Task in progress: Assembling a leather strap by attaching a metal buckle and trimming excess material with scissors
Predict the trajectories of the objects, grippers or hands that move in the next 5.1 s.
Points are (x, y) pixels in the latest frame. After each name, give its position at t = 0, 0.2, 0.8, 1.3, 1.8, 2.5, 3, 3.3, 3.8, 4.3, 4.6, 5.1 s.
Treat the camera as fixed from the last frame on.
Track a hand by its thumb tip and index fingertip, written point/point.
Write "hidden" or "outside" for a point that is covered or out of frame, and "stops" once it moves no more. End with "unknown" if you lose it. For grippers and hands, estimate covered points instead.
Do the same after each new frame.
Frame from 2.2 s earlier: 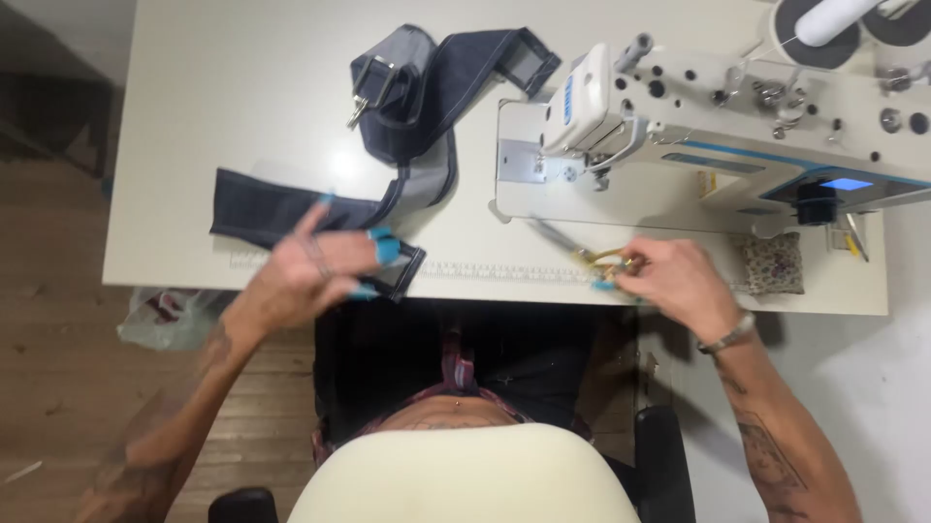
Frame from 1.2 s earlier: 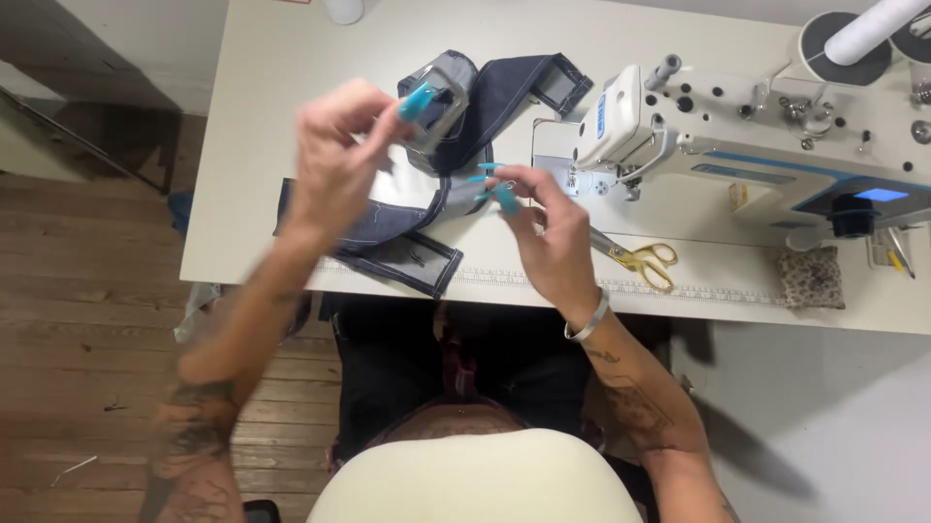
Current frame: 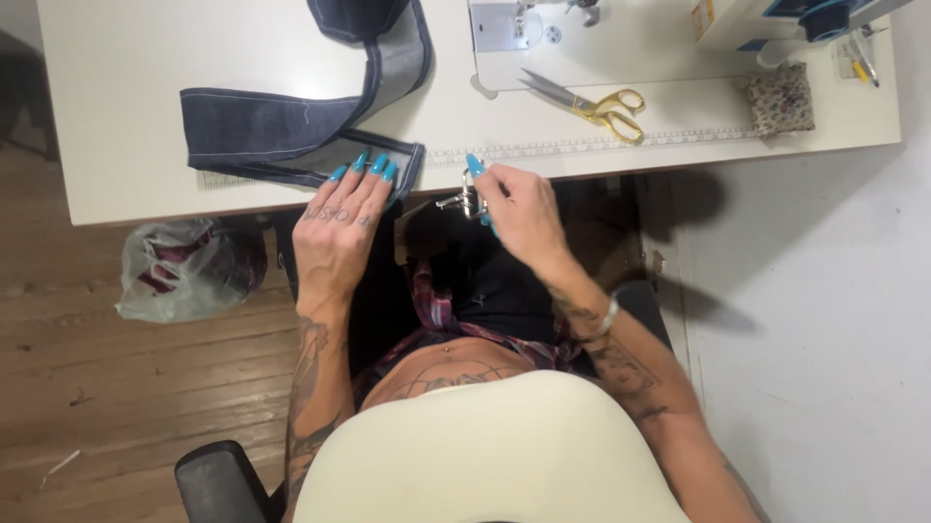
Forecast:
dark blue denim strap: (356, 110) (360, 114) (356, 96) (355, 92) (352, 85) (368, 97) (374, 101) (378, 102) (377, 101) (389, 96) (387, 89) (362, 78)
silver metal buckle: (470, 196) (439, 194) (419, 171) (410, 177) (405, 179) (409, 171) (403, 151) (405, 149) (404, 150) (413, 144) (420, 148) (468, 111)
left hand: (382, 200)/(392, 178) (394, 191)/(406, 173) (380, 172)/(400, 161) (372, 181)/(393, 162) (374, 177)/(390, 167) (376, 195)/(400, 158) (386, 160)/(390, 122) (394, 150)/(388, 122) (393, 154)/(384, 129) (401, 152)/(405, 124) (387, 150)/(390, 122) (383, 126)/(386, 85)
right hand: (477, 175)/(488, 206) (447, 174)/(454, 209) (428, 155)/(412, 168) (424, 193)/(403, 168) (412, 181)/(400, 184) (417, 163)/(412, 168) (420, 165)/(413, 164) (425, 177)/(423, 169) (455, 154)/(465, 125) (407, 145)/(403, 110) (425, 138)/(423, 118) (492, 118)/(500, 96)

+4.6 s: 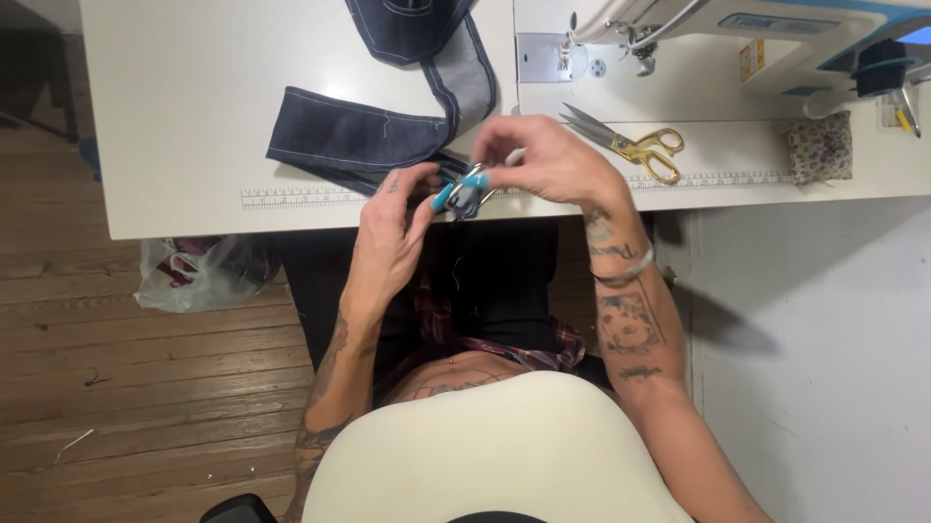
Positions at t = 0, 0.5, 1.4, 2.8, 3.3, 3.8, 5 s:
dark blue denim strap: (439, 132) (419, 127) (432, 113) (412, 119) (411, 129) (407, 133) (402, 149)
silver metal buckle: (465, 190) (513, 149) (522, 172) (494, 170) (489, 176) (490, 162) (426, 146)
left hand: (435, 194)/(440, 166) (437, 178)/(443, 136) (529, 153)/(521, 140) (417, 192)/(436, 165) (428, 182)/(443, 162) (424, 188)/(443, 167) (425, 183)/(422, 172)
right hand: (473, 184)/(472, 163) (539, 163)/(547, 139) (543, 178)/(531, 188) (506, 168)/(499, 191) (504, 174)/(495, 201) (508, 160)/(491, 187) (443, 140)/(437, 177)

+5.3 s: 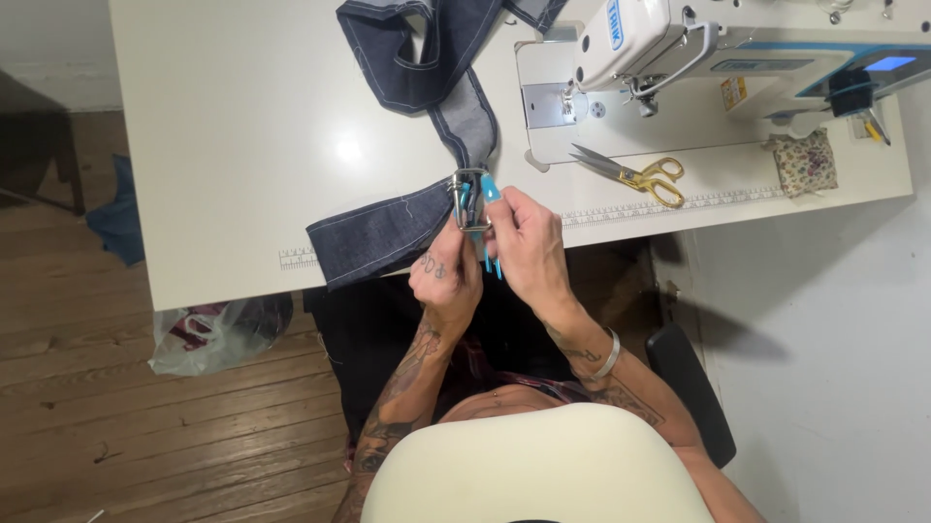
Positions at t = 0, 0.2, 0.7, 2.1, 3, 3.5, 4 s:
dark blue denim strap: (445, 189) (446, 183) (460, 168) (496, 136) stops
silver metal buckle: (470, 199) (471, 198) (481, 189) (520, 199) (522, 190) (517, 198) (517, 203)
left hand: (468, 227)/(467, 213) (471, 227)/(477, 211) (484, 215)/(491, 194) (486, 190)/(528, 158) (528, 227)/(524, 160) (539, 223)/(524, 153) (536, 229)/(525, 159)
right hand: (496, 193)/(484, 228) (493, 192)/(490, 220) (493, 182)/(492, 204) (532, 197)/(537, 210) (541, 180)/(551, 197) (530, 181)/(543, 184) (551, 188)/(558, 196)

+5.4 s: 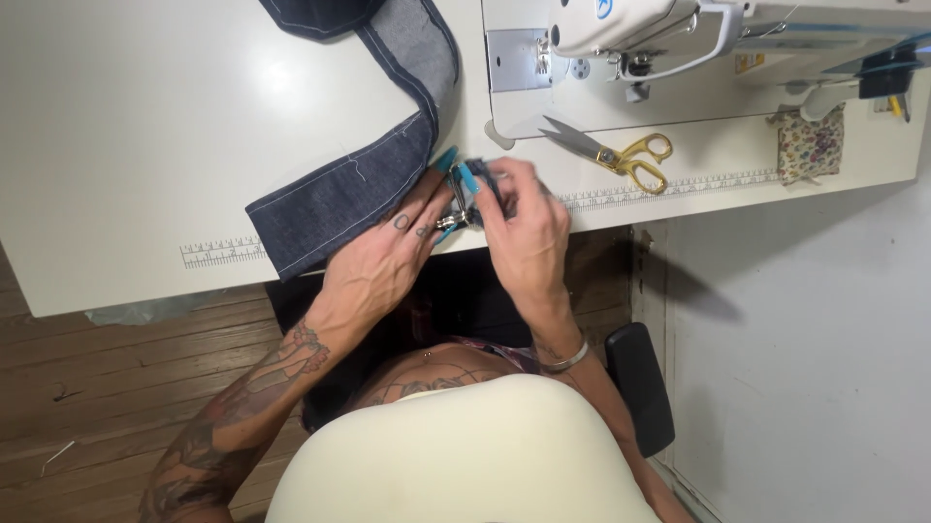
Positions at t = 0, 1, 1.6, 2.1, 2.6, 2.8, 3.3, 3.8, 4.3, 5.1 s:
dark blue denim strap: (419, 128) (422, 128) (424, 237) (371, 312) (451, 316) (442, 334) (450, 267) (466, 230) (467, 235) (465, 247)
silver metal buckle: (457, 199) (460, 185) (492, 153) (486, 143) (477, 175) (470, 174) (467, 137) stops
left hand: (445, 228)/(455, 181) (401, 228)/(432, 203) (421, 175)/(462, 125) (306, 209)/(224, 235) (398, 387)/(365, 352) (401, 250)/(390, 218) (447, 136)/(440, 99) (434, 104)/(440, 77) (416, 104)/(435, 73) (443, 118)/(436, 107)
right hand: (477, 184)/(487, 170) (460, 264)/(478, 229) (485, 208)/(501, 198) (499, 207)/(514, 191) (505, 222)/(507, 211) (499, 221)/(503, 211) (495, 168)/(499, 144) (491, 111)/(514, 54) (513, 101)/(523, 88) (493, 123)/(496, 89)

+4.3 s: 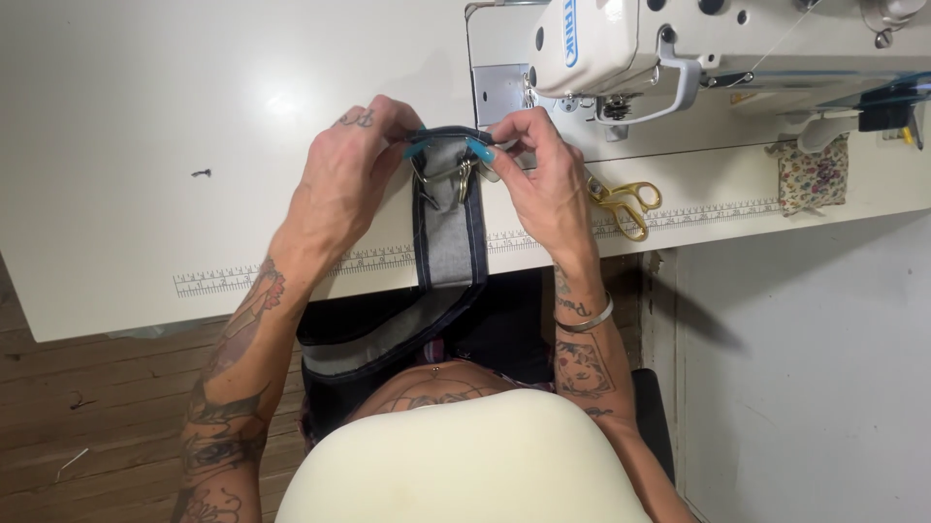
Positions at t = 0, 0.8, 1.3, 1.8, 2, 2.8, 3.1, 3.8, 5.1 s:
dark blue denim strap: (449, 279) (450, 288) (448, 287) (451, 293) (450, 294) (455, 292) (468, 287) stops
silver metal buckle: (444, 180) (444, 180) (444, 180) (456, 177) (456, 173) (453, 175) (460, 179) (470, 185) (444, 203)
left hand: (399, 153)/(415, 126) (427, 165)/(420, 155) (436, 197)/(409, 92) (446, 199)/(443, 96) (443, 190)/(443, 96) (417, 196)/(490, 139) (476, 132)/(458, 102) (486, 139)/(467, 117) (460, 229)/(438, 120)
right hand: (492, 152)/(501, 140) (476, 169)/(478, 138) (504, 200)/(533, 183) (439, 303)/(442, 259) (439, 306)/(442, 263) (470, 213)/(486, 195) (499, 199)/(510, 184) (477, 209)/(501, 193) (471, 228)/(501, 165)

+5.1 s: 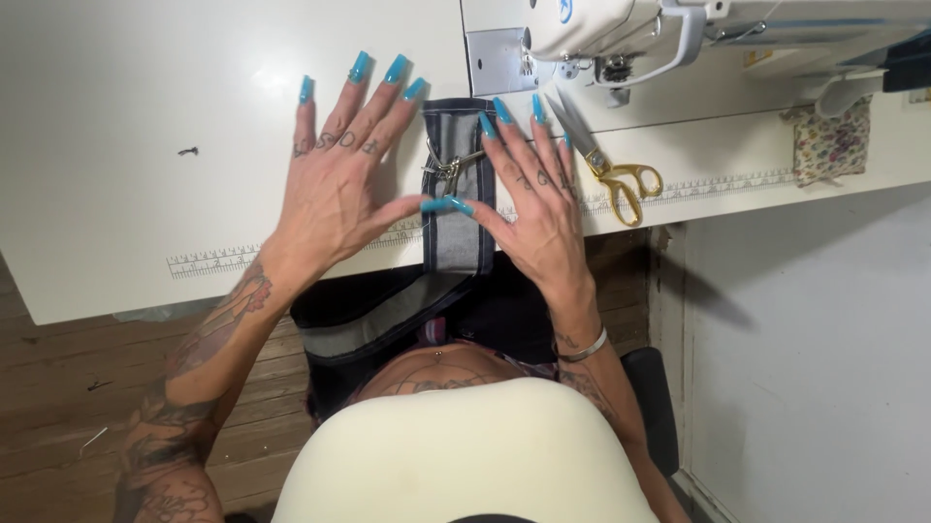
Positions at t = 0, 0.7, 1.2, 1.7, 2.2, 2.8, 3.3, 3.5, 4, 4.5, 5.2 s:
dark blue denim strap: (457, 269) (443, 275) stops
left hand: (445, 202)/(418, 86) (420, 130)/(413, 118) (395, 120)/(390, 104) (404, 128)/(389, 98) (391, 133)/(386, 94) (387, 129)/(376, 94) (387, 129)/(376, 94) (384, 128)/(375, 95) stops
right hand: (461, 203)/(489, 134) (474, 136)/(485, 125) (460, 123)/(483, 95) (457, 113)/(485, 89) (449, 136)/(492, 83) (443, 133)/(488, 87) (442, 132)/(489, 88) (446, 133)/(488, 89) (442, 134)/(487, 95) stops

